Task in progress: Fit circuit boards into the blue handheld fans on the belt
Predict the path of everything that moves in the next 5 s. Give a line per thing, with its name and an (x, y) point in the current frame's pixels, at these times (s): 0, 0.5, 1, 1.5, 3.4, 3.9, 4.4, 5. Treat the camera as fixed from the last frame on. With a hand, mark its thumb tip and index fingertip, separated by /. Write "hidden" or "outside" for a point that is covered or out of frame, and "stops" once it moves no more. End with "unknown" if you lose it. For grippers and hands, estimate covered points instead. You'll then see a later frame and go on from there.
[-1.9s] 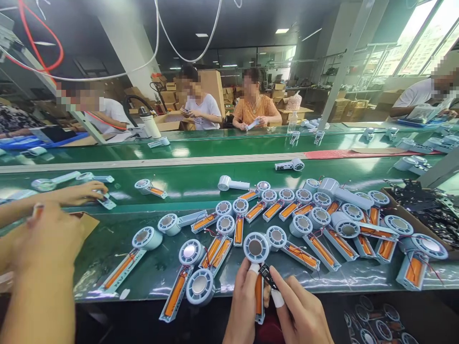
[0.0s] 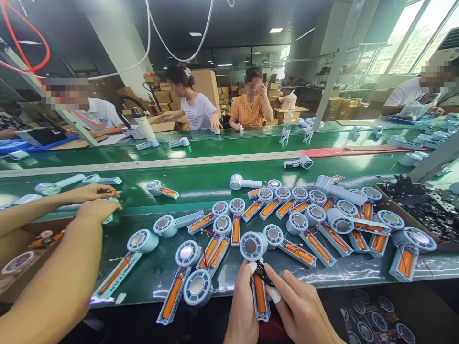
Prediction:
blue handheld fan: (257, 267) (256, 260) (254, 256) (256, 255) hidden (251, 241) stops
black circuit board: (264, 275) (263, 267) (263, 278) (261, 269) hidden (254, 247) stops
blue handheld fan: (287, 247) (287, 247) (287, 247) (287, 247) (287, 247) (287, 247) (277, 251) (274, 251)
black circuit board: hidden hidden hidden hidden hidden (285, 267) (265, 272) (251, 265)
left hand: (257, 260)/(256, 270) (257, 265)/(248, 253) (255, 258)/(259, 253) (255, 262)/(257, 257) unknown
right hand: (277, 293)/(264, 266) (271, 281)/(264, 255) (270, 298)/(257, 255) (261, 283)/(259, 256) (437, 201)/(442, 202) (295, 251)/(287, 246) (292, 247)/(284, 245) (282, 264)/(275, 268)

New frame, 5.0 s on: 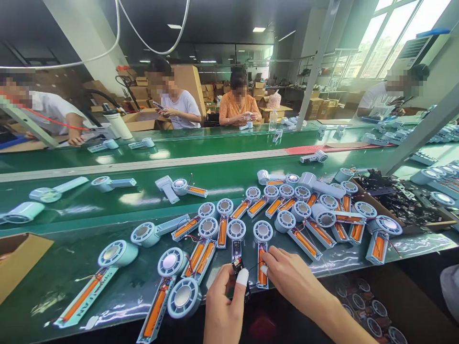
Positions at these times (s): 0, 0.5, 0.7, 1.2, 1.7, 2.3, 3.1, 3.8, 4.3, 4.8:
blue handheld fan: (263, 249) (265, 251) (265, 251) (270, 256) stops
black circuit board: (239, 268) (242, 261) (244, 264) (251, 266) (250, 266) (252, 261) (251, 263) (251, 269) (253, 268) (255, 266)
left hand: (245, 271)/(245, 273) (249, 259)/(247, 255) (251, 260)/(251, 256) (255, 266)/(256, 259) (263, 262)/(264, 260) (260, 261)/(263, 260) (262, 261)/(263, 267) (256, 267)/(259, 267) (251, 273)/(261, 266) (250, 277)/(261, 263)
right hand: (270, 262)/(264, 267) (267, 248)/(260, 248) (269, 249)/(262, 249) (278, 258)/(264, 254) (269, 260)/(261, 261) (269, 262)/(262, 255) (274, 275)/(258, 259) (268, 261)/(260, 266) (265, 262)/(262, 272) (269, 264)/(265, 273)

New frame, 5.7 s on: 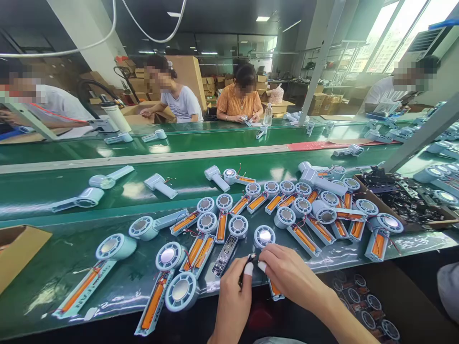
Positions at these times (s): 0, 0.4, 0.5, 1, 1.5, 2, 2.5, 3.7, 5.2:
blue handheld fan: (269, 255) (266, 252) (268, 251) (266, 248) (269, 254) (269, 255) (269, 255) (263, 259) (257, 258)
black circuit board: (248, 266) (243, 262) (244, 260) (244, 254) (251, 265) (253, 264) (254, 264) (242, 265) (243, 262)
left hand: (249, 268)/(256, 259) (256, 263)/(251, 254) (256, 262)/(249, 253) (256, 259)/(246, 253) (251, 269)/(257, 259) (250, 271)/(258, 263) (249, 275)/(257, 262) (241, 269)/(246, 259) (249, 268)/(256, 271)
right hand: (265, 263)/(262, 269) (263, 266)/(259, 268) (262, 267)/(260, 267) (259, 262)/(262, 264) (266, 261)/(266, 267) (267, 261)/(266, 268) (268, 262)/(268, 270) (281, 250)/(270, 246) (260, 270)/(251, 274)

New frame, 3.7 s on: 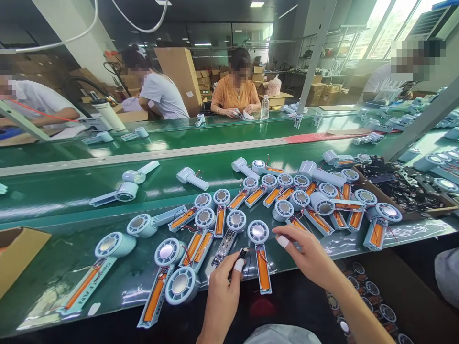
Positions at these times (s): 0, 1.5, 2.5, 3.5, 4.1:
left hand: (240, 263)/(245, 252) (248, 261)/(255, 264) (241, 268)/(246, 250) (243, 263)/(251, 249) (243, 265)/(246, 246)
right hand: (279, 243)/(268, 240) (259, 263)/(250, 267) (260, 252)/(255, 259) (256, 251)/(249, 257) (264, 253)/(257, 255)

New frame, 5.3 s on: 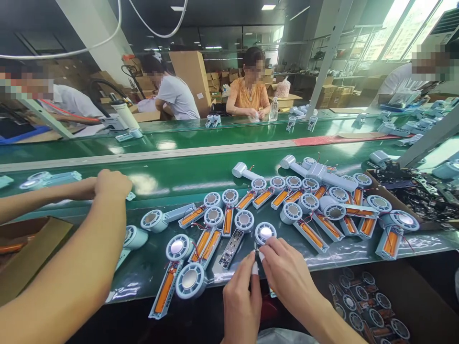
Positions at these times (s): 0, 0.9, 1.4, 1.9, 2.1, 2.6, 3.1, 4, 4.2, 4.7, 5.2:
blue handheld fan: (268, 252) (269, 254) (270, 257) (263, 259) (262, 258) (261, 258) (260, 263) (264, 261) (261, 260) (263, 255) (268, 253)
black circuit board: (255, 256) (259, 254) (291, 278) (290, 280) (290, 276) (292, 270) (284, 268) (271, 265) (273, 270) (273, 269) (277, 279)
left hand: (249, 271)/(255, 254) (251, 261)/(260, 249) (271, 261)/(272, 256) (259, 263)/(263, 249) (262, 260)/(266, 247) (261, 255)/(255, 244) (261, 256)/(263, 253) (262, 262)/(258, 249) (257, 261)/(256, 251) (261, 260)/(250, 246) (263, 257)/(260, 247)
right hand: (266, 255)/(261, 263) (263, 248)/(259, 253) (276, 264)/(272, 262) (283, 251)/(277, 249) (286, 246)/(278, 245) (279, 263)/(276, 246) unknown

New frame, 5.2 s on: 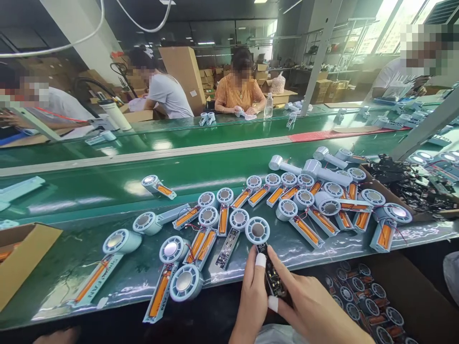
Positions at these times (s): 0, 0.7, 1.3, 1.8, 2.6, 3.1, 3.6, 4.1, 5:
black circuit board: (227, 248) (227, 248) (233, 251) (233, 251) (235, 251) (234, 251) (234, 252) (233, 252) (244, 241)
blue handheld fan: (263, 251) (264, 243) (268, 236) (267, 237) (268, 235) (267, 233) (266, 235) (264, 234) (258, 226)
black circuit board: (273, 277) (269, 256) (273, 247) (272, 247) (275, 251) (273, 247) (271, 246) (270, 247) hidden
left hand: (258, 256)/(256, 246) (261, 247)/(263, 244) (237, 259)/(235, 242) (235, 259)/(236, 245) (237, 252)/(237, 240) (237, 252)/(237, 240) (236, 253)/(236, 240) (235, 256)/(236, 240) (223, 260)/(224, 235)
right hand: (278, 297)/(266, 248) (274, 268)/(268, 244) (282, 260)/(271, 243) (281, 260)/(270, 245) (271, 258)/(267, 239) (271, 257)/(267, 238) (275, 261)/(268, 238) (271, 260)/(272, 232) (245, 247)/(251, 237)

